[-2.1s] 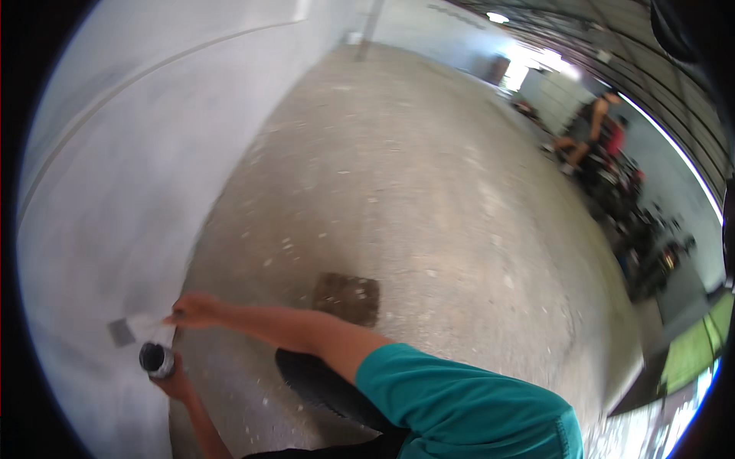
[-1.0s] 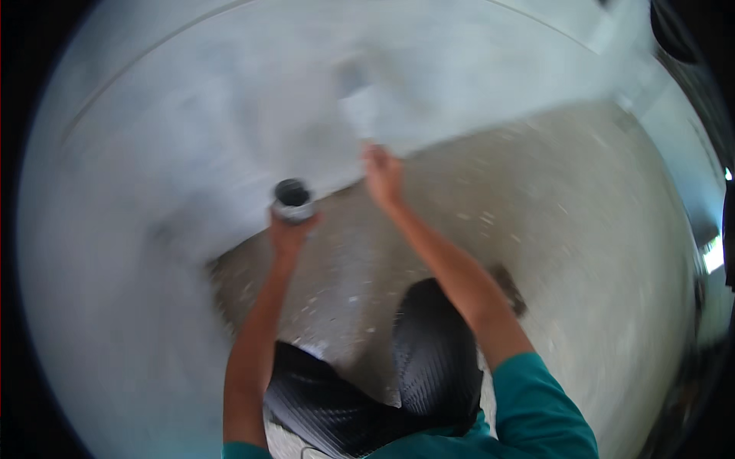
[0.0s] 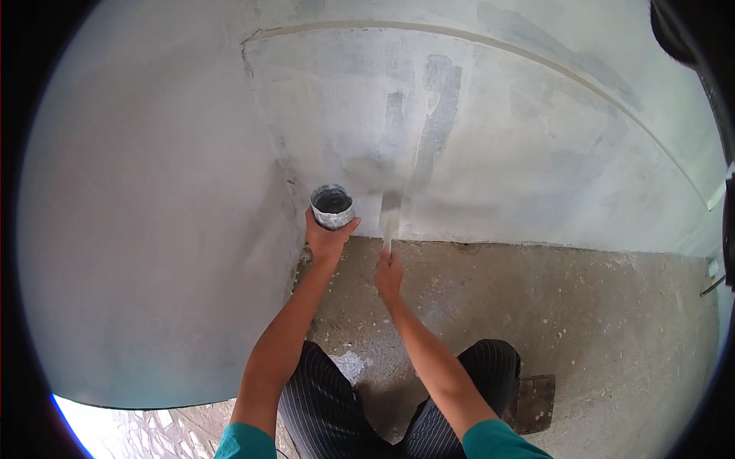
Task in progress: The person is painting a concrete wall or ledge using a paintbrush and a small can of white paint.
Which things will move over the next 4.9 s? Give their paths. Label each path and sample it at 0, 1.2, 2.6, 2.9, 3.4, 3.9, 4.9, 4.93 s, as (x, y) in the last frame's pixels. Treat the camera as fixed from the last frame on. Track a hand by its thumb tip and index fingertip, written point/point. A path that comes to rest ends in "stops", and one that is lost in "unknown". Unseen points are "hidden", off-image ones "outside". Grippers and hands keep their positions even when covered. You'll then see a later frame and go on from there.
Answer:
white-handled paintbrush: (389, 229) (408, 183) (399, 243) (391, 246) (392, 245) (398, 244) (373, 212) (374, 210)
small paint can: (332, 208) (345, 211) (344, 243) (350, 245) (355, 245) (361, 242) (334, 212) (334, 212)
left hand: (358, 220)/(318, 202) (366, 225)/(328, 207) (338, 263)/(344, 222) (343, 267)/(356, 229) (346, 263)/(363, 230) (354, 261)/(370, 223) (353, 226)/(328, 216) (354, 225)/(329, 215)
right hand: (384, 251)/(381, 254) (412, 213)/(405, 218) (433, 254)/(433, 238) (418, 257)/(419, 243) (407, 255)/(414, 245) (419, 254)/(416, 249) (392, 231)/(398, 236) (393, 229)/(398, 235)

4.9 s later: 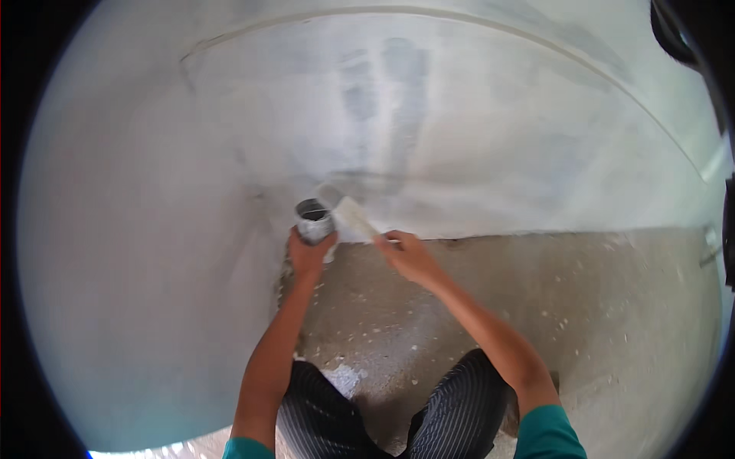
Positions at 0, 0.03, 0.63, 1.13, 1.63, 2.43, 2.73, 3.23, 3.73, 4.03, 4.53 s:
white-handled paintbrush: (356, 219) (356, 217) (373, 189) (339, 89) (345, 173) (308, 157) (295, 97) (231, 130) (268, 168) (257, 131) (322, 223)
small paint can: (315, 220) (315, 220) (319, 215) (329, 217) (314, 222) (297, 224) (314, 221) (302, 228) (323, 225) (310, 244) (267, 234)
left hand: (336, 235)/(310, 225) (337, 234)/(310, 224) (337, 229)/(307, 218) (349, 233)/(314, 219) (334, 234)/(302, 225) (316, 235)/(285, 230) (333, 235)/(303, 226) (323, 240)/(291, 234) (339, 250)/(309, 231) (339, 244)/(306, 236) (291, 234)/(261, 244)
right hand: (378, 241)/(386, 243) (379, 238)/(386, 242) (392, 219)/(390, 223) (349, 141)/(355, 132) (345, 208)/(342, 208) (315, 195)/(310, 196) (301, 139)/(299, 143) (255, 164)/(258, 147) (267, 199)/(274, 198) (265, 171)/(270, 172) (321, 243)/(324, 244)

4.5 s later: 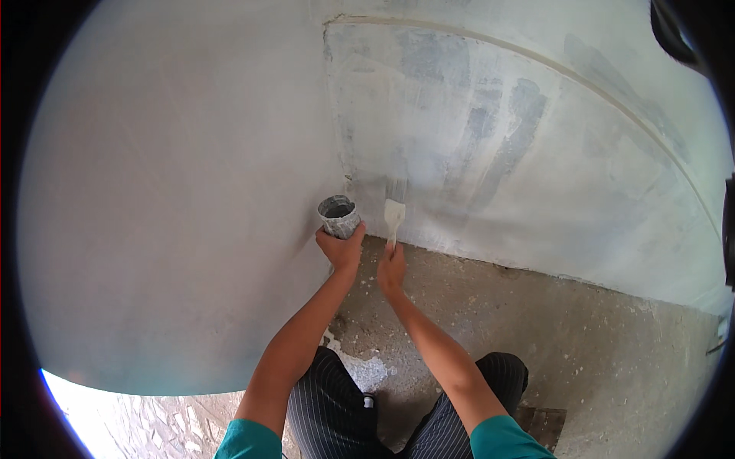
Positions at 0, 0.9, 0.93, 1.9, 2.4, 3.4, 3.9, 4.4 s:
white-handled paintbrush: (394, 220) (391, 193) (389, 189) (398, 153) (396, 165) (413, 177) (434, 163) (403, 257)
small paint can: (339, 217) (343, 219) (344, 219) (353, 218) (354, 218) (351, 219) (357, 219) (359, 219)
left hand: (363, 223)/(328, 225) (365, 227)/(330, 226) (366, 227)/(331, 226) (375, 229)/(341, 227) (375, 228)/(342, 227) (373, 228)/(339, 226) (376, 231)/(343, 227) (380, 231)/(345, 227)
right hand: (390, 239)/(390, 240) (390, 219)/(388, 221) (390, 215)/(388, 217) (392, 181)/(387, 185) (391, 196)/(391, 193) (410, 208)/(405, 206) (428, 190)/(421, 194) (403, 262)/(395, 276)

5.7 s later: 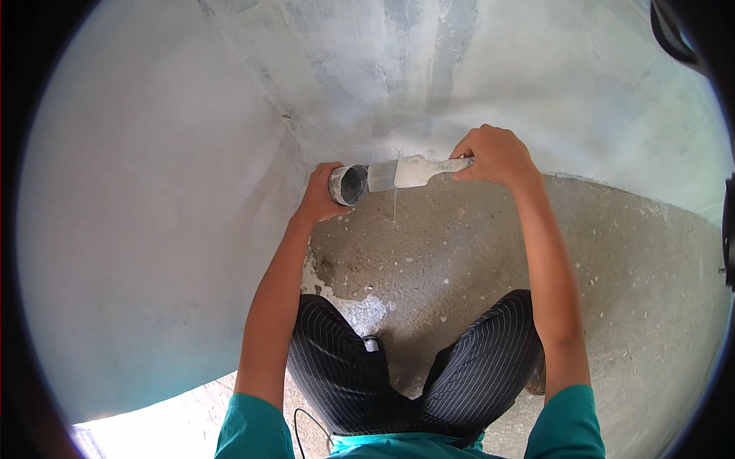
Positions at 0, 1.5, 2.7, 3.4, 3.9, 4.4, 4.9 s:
white-handled paintbrush: (420, 171) (400, 181) (388, 180) (385, 175) (392, 158) (395, 165) (397, 176)
small paint can: (347, 185) (359, 182) (349, 177) (342, 170) (333, 159) (338, 159) (321, 163)
left hand: (348, 205)/(343, 166) (353, 205)/(365, 163) (340, 199)/(361, 155) (332, 194)/(354, 150) (344, 179)/(321, 147) (354, 173)/(324, 157) (340, 175)/(306, 162)
right hand: (463, 176)/(459, 157) (424, 181)/(423, 172) (412, 175)/(410, 172) (411, 169)/(408, 167) (425, 173)/(429, 157) (404, 191)/(412, 183) (395, 178)/(396, 190)

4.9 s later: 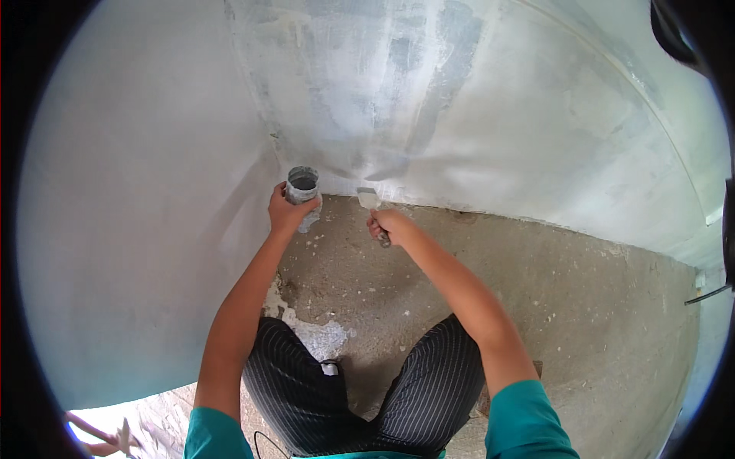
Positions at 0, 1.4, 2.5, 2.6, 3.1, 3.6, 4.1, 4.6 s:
white-handled paintbrush: (372, 208) (358, 206) (404, 202) (399, 190) (445, 190) (432, 150) (494, 83) (420, 194)
small paint can: (302, 186) (301, 184) (315, 186) (303, 186) (321, 187) stops
left hand: (318, 200)/(287, 183) (317, 196)/(284, 184) (342, 197)/(310, 179) (318, 202)/(286, 186) (335, 201)/(303, 183) stops
right hand: (369, 210)/(369, 221) (356, 208)/(351, 216) (413, 211)/(413, 222) (399, 196)/(394, 207) (446, 211)/(437, 208) (434, 158)/(430, 170) (485, 108)/(485, 100) (419, 210)/(411, 211)

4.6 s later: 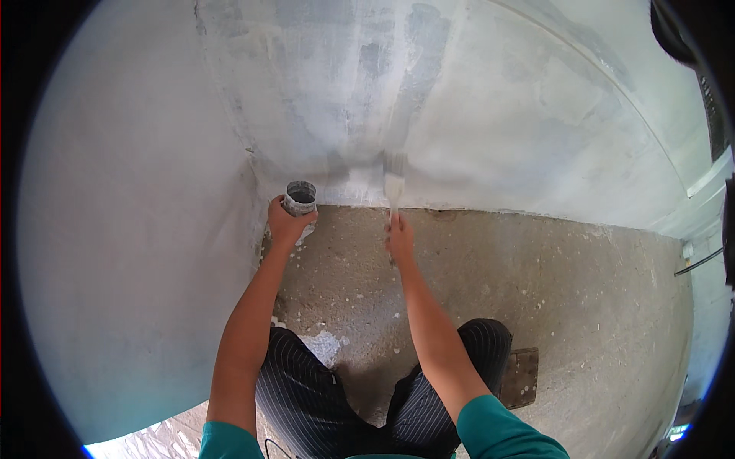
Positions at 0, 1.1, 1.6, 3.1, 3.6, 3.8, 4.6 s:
white-handled paintbrush: (394, 197) (384, 96) (364, 218) (357, 220) (387, 77) (390, 48) (354, 220)
left hand: (314, 213)/(282, 196) (322, 213)/(290, 192) (329, 212)/(299, 193) (318, 213)/(284, 194) stops
right hand: (394, 213)/(386, 215) (382, 126)/(389, 113) (366, 219)/(362, 231) (355, 221)/(351, 234) (395, 95)/(377, 103) (394, 71)/(376, 78) (355, 221)/(351, 233)

